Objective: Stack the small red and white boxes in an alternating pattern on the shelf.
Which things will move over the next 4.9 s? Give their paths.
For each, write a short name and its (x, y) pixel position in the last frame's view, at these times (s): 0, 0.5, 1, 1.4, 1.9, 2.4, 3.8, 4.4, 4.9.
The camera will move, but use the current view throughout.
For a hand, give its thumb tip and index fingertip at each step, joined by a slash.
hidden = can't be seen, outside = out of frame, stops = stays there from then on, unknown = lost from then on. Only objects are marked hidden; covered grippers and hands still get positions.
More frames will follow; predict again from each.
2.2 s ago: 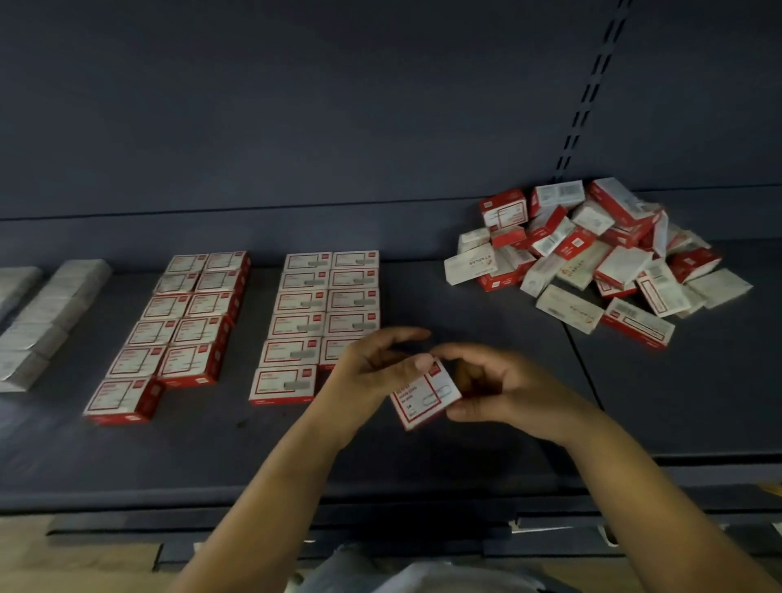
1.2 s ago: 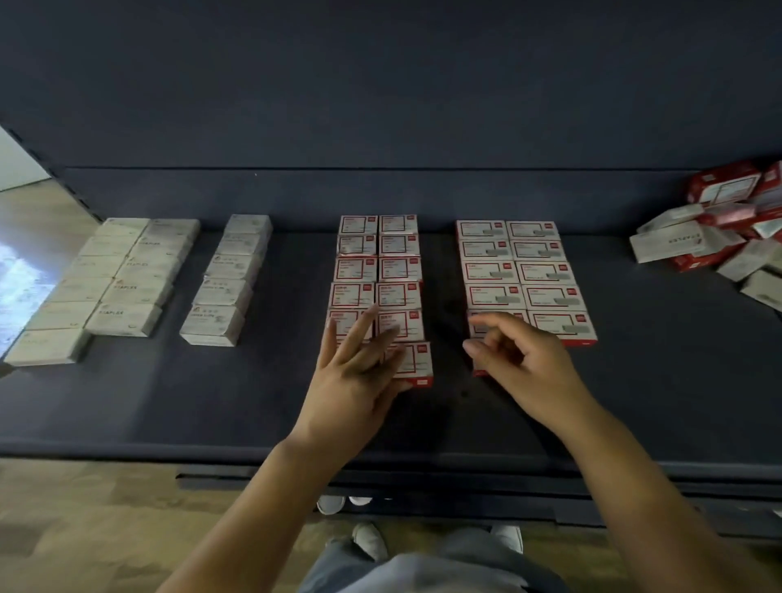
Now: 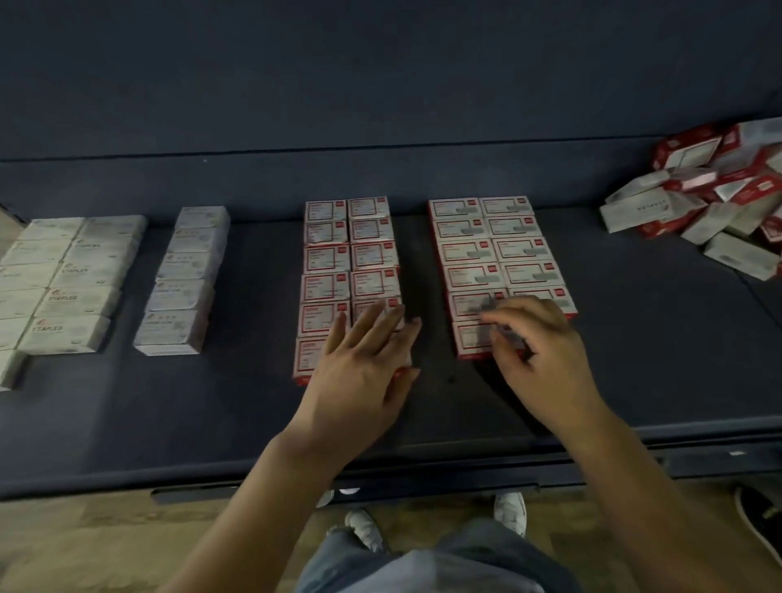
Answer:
white staples box: (742, 256) (742, 256) (742, 256) (734, 256) (746, 289) (748, 290) (326, 303) (85, 376) (79, 363)
left hand: (414, 363)/(411, 318) (635, 317)/(618, 281) (712, 301)/(682, 275) (694, 292)/(679, 264) (729, 275)/(726, 253) (764, 309)/(735, 290) (320, 323)/(313, 273) (69, 404)/(52, 353) (30, 379)/(49, 361)
right hand: (491, 328)/(483, 313) (712, 307)/(693, 288) (769, 274)/(780, 243) (753, 274)/(759, 260) (768, 307)/(774, 264) outside (369, 313)/(355, 247) (201, 359)/(185, 311) (179, 367)/(168, 327)

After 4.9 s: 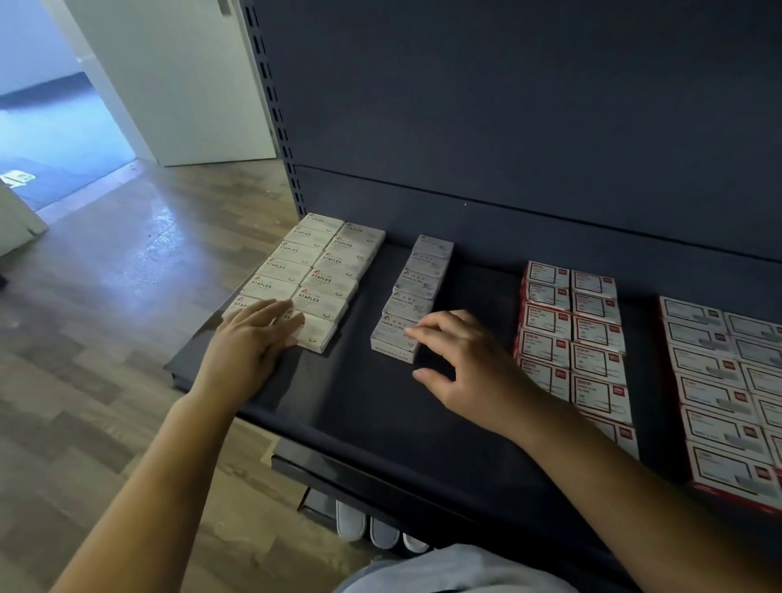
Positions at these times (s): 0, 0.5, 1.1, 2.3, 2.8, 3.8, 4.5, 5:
white staples box: (312, 333) (294, 327) stops
left hand: (294, 334)/(299, 323) (370, 347)/(375, 327) (674, 415)/(671, 386) outside outside outside outside/(780, 468) outside
right hand: (415, 373)/(409, 334) (453, 373)/(445, 333) (737, 461)/(724, 416) outside outside outside outside outside

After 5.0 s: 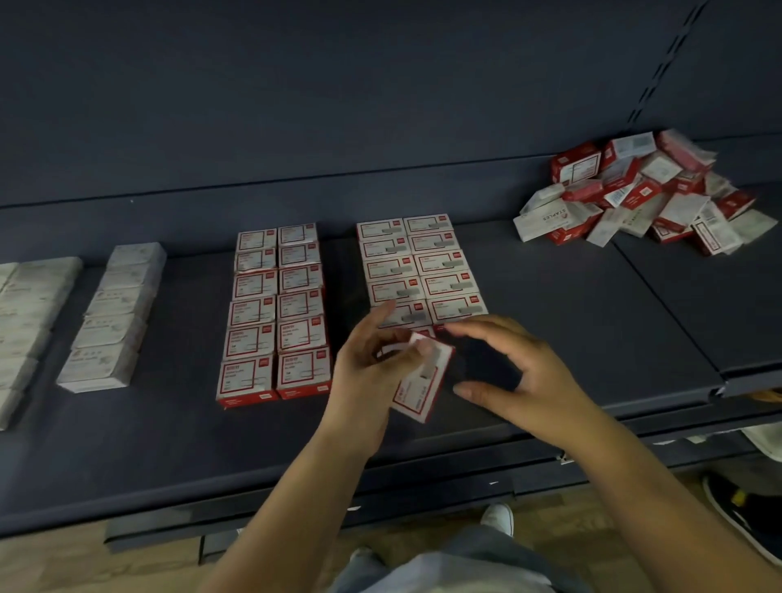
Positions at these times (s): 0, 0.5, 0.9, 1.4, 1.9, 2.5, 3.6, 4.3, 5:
flat red and white box: (419, 377) (482, 343) (466, 338) (477, 337) stops
white staples box: (542, 220) (542, 220) (542, 220) (542, 220) (538, 220) (524, 224) (346, 338) (283, 371) outside
left hand: (428, 348)/(404, 298) (452, 333)/(450, 287) (422, 352)/(413, 297) (429, 330)/(429, 284) (477, 293)/(478, 256) (482, 294)/(487, 260) (365, 363)/(358, 324) (294, 408)/(263, 340) outside
right hand: (450, 389)/(442, 325) (480, 363)/(491, 316) (467, 365)/(479, 325) (545, 300)/(535, 261) (548, 219)/(554, 183) (546, 232)/(544, 200) (383, 359)/(382, 323) (304, 388)/(313, 331) outside

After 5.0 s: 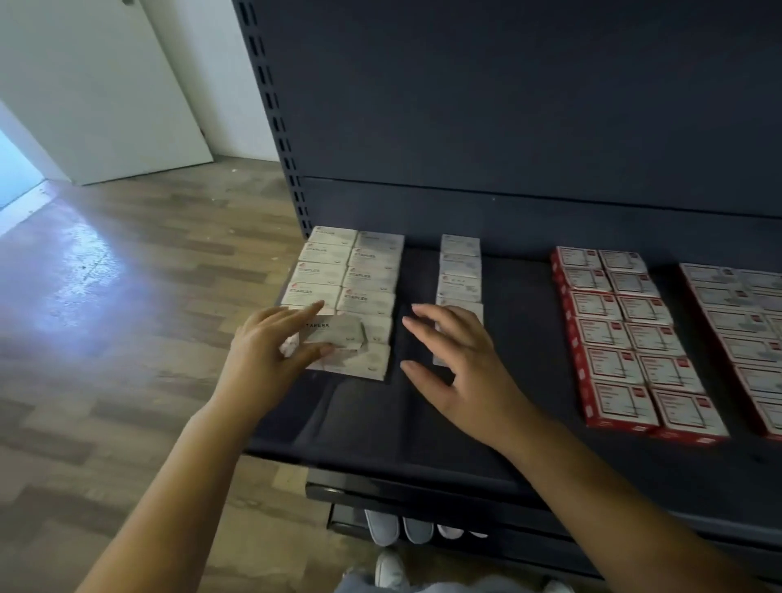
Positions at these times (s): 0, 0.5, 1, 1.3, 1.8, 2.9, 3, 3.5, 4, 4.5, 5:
white staples box: (330, 331) (334, 241) (340, 232) stops
small red and white box: outside outside outside outside outside outside outside outside outside outside (711, 378)
left hand: (337, 345)/(319, 303) (322, 251)/(323, 241) (326, 242)/(330, 237) (385, 288)/(377, 253) (645, 357)/(639, 316) outside outside outside outside outside (608, 336)/(618, 319)
right hand: (403, 357)/(404, 317) (402, 318)/(400, 290) (420, 324)/(417, 300) (486, 335)/(482, 310) (754, 378)/(744, 353) outside outside outside outside outside (699, 399)/(695, 345)

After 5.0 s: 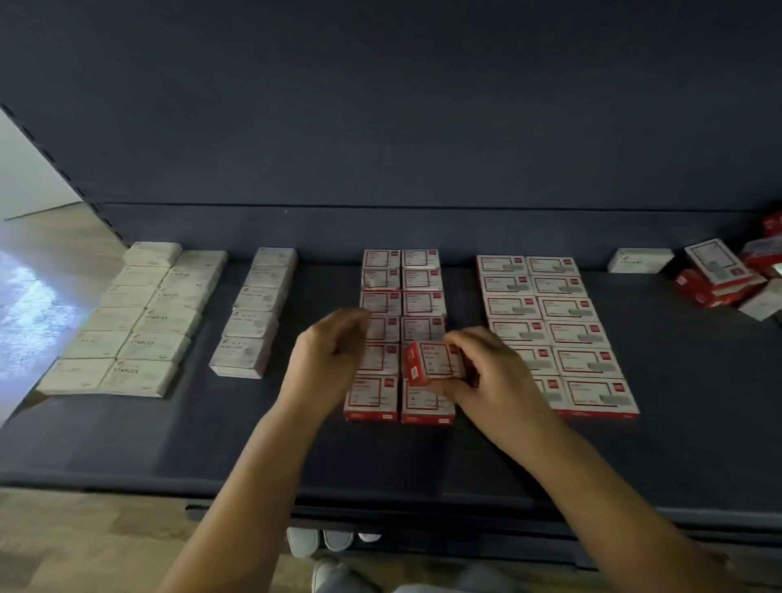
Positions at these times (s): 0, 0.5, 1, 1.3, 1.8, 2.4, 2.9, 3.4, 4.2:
small red and white box: (434, 363) (382, 279) (382, 251) stops
flat red and white box: (717, 263) (717, 263) (717, 263) (717, 263) (717, 263) (723, 264) (723, 270) (700, 333) (553, 330)
left hand: (362, 332)/(375, 315) (369, 347)/(368, 339) (361, 349)/(366, 328) (369, 349)/(369, 327) (485, 354)/(484, 338) (633, 386)/(622, 370) (635, 378)/(624, 364) (659, 369)/(651, 279) (547, 344)/(526, 305)
right hand: (426, 383)/(432, 333) (374, 290)/(392, 258) (382, 258)/(391, 236) (389, 262)/(393, 233) (547, 364)/(543, 336) (708, 287)/(744, 269) (719, 275)/(742, 273) (708, 362)/(713, 314) (640, 361)/(627, 298)

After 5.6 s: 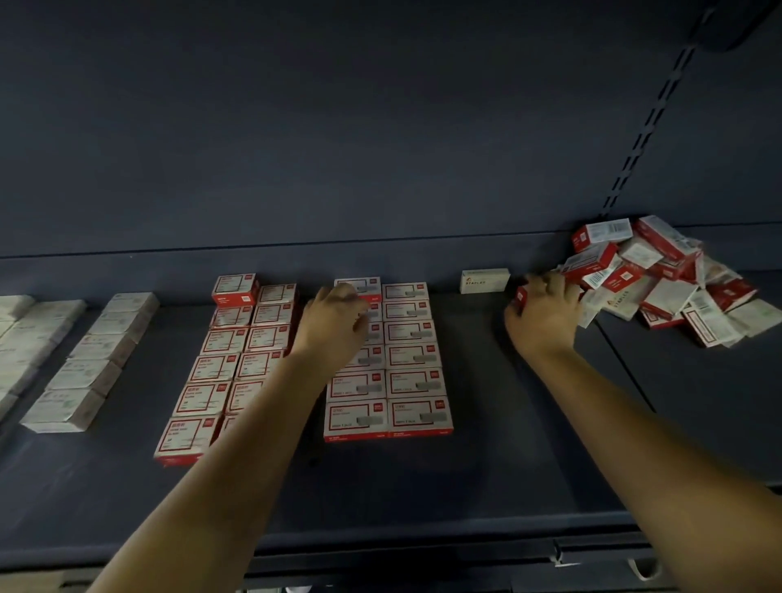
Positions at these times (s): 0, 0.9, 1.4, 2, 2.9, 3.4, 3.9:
small red and white box: (525, 295) (478, 338) (443, 330) (440, 331) (311, 351) (280, 282) (271, 287)
left hand: (366, 310)/(369, 302) (453, 336)/(451, 320) (433, 351)/(437, 317) (424, 337)/(421, 320) (278, 325)/(300, 325) (223, 311)/(234, 283) (226, 315)/(236, 285)
right hand: (516, 302)/(533, 277) (473, 361)/(489, 307) (463, 331)/(445, 321) (455, 364)/(460, 309) (306, 376)/(305, 331) (276, 288)/(287, 263) (271, 300)/(272, 272)

